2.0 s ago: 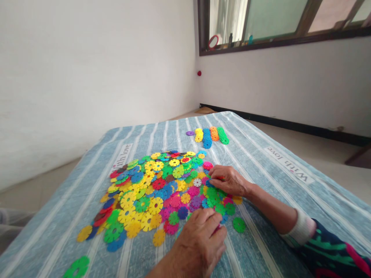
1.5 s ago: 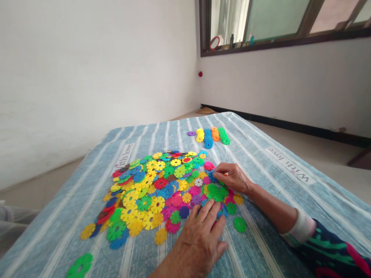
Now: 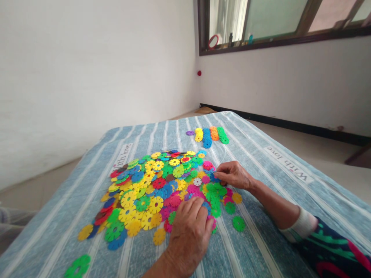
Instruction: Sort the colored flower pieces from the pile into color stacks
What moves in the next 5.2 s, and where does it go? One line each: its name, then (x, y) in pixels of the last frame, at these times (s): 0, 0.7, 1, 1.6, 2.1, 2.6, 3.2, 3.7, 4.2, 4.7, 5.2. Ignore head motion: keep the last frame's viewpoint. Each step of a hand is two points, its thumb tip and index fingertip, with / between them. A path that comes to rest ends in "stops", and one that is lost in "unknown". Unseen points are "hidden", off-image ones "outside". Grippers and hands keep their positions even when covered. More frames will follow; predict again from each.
blue flower piece: (213, 177) (213, 183) (214, 181) (213, 182) (203, 202) (201, 205) (196, 200) (208, 160) (204, 145) stops
blue flower piece: hidden (208, 212) (205, 215) (199, 211) (196, 204) (196, 203) (195, 201) (208, 160) (204, 146) stops
left hand: (208, 218)/(209, 216) (206, 217)/(212, 215) (201, 217)/(210, 210) (196, 207)/(198, 202) (193, 200)/(192, 193) (191, 197)/(192, 194) (194, 203)/(195, 188) (196, 209)/(197, 194) (195, 212)/(197, 199) (195, 214)/(201, 204) (194, 214)/(202, 210)
right hand: (213, 176)/(217, 181) (211, 180)/(216, 186) (213, 178)/(217, 183) (212, 180)/(217, 185) (201, 198)/(207, 203) (195, 203)/(198, 201) (194, 204)/(193, 199) (210, 160)/(211, 158) (208, 146)/(206, 143) (210, 148)/(208, 143) (207, 150)/(206, 144)

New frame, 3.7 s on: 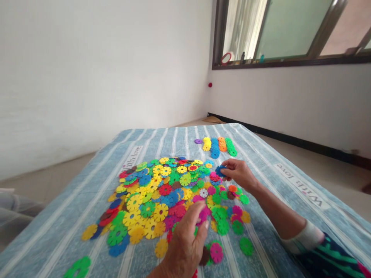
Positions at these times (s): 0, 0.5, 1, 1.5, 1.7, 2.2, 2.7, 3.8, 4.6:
blue flower piece: (220, 171) (214, 155) (214, 155) (214, 156) stops
blue flower piece: (220, 171) (214, 155) stops
left hand: (203, 222)/(205, 205) (202, 225)/(206, 210) (202, 226)/(209, 216) (201, 227)/(210, 224) (201, 226)/(210, 224) (202, 227)/(210, 226) (203, 228)/(210, 232) (207, 231)/(207, 238) (208, 231)/(208, 238)
right hand: (220, 171)/(221, 169) (217, 156)/(215, 152) (218, 158)/(217, 153) (215, 160)/(214, 153) (216, 160)/(215, 154) (219, 161)/(216, 156) (219, 182)/(212, 182) (210, 205)/(207, 199) (205, 208)/(200, 200)

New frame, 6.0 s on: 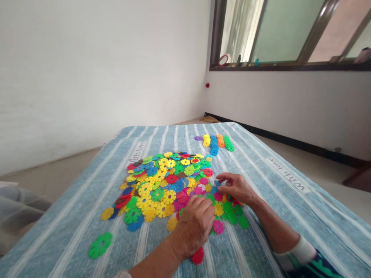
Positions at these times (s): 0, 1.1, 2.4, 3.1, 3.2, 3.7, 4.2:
blue flower piece: hidden hidden (191, 193) (194, 195) (194, 195) (201, 190) (213, 192)
left hand: (213, 214)/(215, 215) (200, 185)/(197, 172) (225, 218)/(218, 199) (192, 199)/(192, 197) (193, 200)/(192, 197) (201, 186)/(200, 192) (214, 191)/(212, 195)
right hand: (219, 189)/(216, 180) (216, 182)/(215, 177) (220, 182)/(218, 177) (219, 187)/(218, 178) (218, 188)/(217, 178) (216, 197)/(213, 184) (213, 200)/(208, 187)

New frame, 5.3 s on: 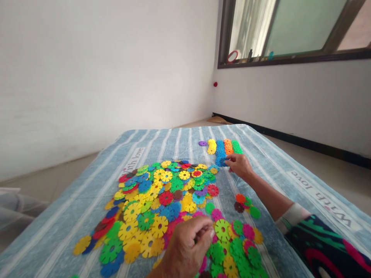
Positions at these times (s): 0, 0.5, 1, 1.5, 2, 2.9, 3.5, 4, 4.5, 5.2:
left hand: (212, 232)/(214, 241) (212, 232)/(214, 244) (210, 236)/(214, 243) (210, 238)/(212, 248) (211, 239)/(212, 251) (221, 252)/(221, 263) (220, 252)/(219, 267) (182, 215)/(183, 215) (172, 225)/(177, 213) (173, 215)/(178, 206)
right hand: (225, 161)/(224, 160) (222, 162)/(221, 160) (223, 166)/(223, 160) (214, 175)/(216, 176) (212, 185)/(211, 176) (222, 208)/(223, 216) (220, 205)/(225, 214) (232, 188)/(229, 194) (229, 192)/(227, 197) (227, 193)/(227, 199)

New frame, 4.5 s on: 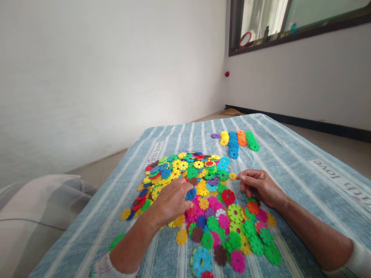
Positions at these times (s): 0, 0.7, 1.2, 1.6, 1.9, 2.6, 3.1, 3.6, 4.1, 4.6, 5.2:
blue flower piece: (190, 195) (189, 190) (191, 193) (204, 195) (218, 206) (216, 203) (218, 202) (221, 201) (221, 202) (223, 201) (239, 157)
left hand: (189, 202)/(193, 194) (190, 194)/(193, 188) (189, 198)/(194, 194) (206, 198)/(211, 189) (220, 206)/(227, 193) (218, 209)/(222, 194) (211, 209)/(216, 197) (218, 206)/(221, 189) (219, 205)/(222, 195) (221, 206)/(225, 199) (218, 205)/(224, 204)
right hand: (239, 177)/(238, 182) (238, 178)/(238, 184) (238, 179)/(238, 184) (234, 184)/(234, 189) (222, 212)/(220, 208) (226, 193)/(230, 199) (224, 196)/(229, 201) (222, 196)/(227, 201) (222, 198)/(224, 199) (223, 202)/(225, 200) (239, 157)/(242, 159)

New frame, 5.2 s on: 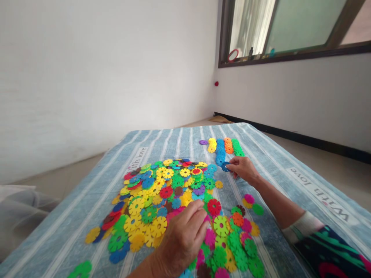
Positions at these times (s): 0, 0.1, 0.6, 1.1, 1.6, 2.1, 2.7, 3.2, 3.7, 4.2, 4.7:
left hand: (204, 219)/(210, 218) (204, 219)/(211, 219) (205, 221)/(212, 224) (207, 223)/(211, 226) (206, 225)/(209, 231) (206, 223)/(209, 229) (204, 220)/(210, 223) (203, 219)/(209, 221) (204, 220)/(209, 222) (203, 214)/(207, 216) (205, 175)/(206, 174)
right hand: (226, 166)/(229, 168) (225, 164)/(227, 166) (221, 162)/(222, 163) (222, 163)/(223, 162) (223, 168)/(224, 165) (230, 187)/(229, 189) stops

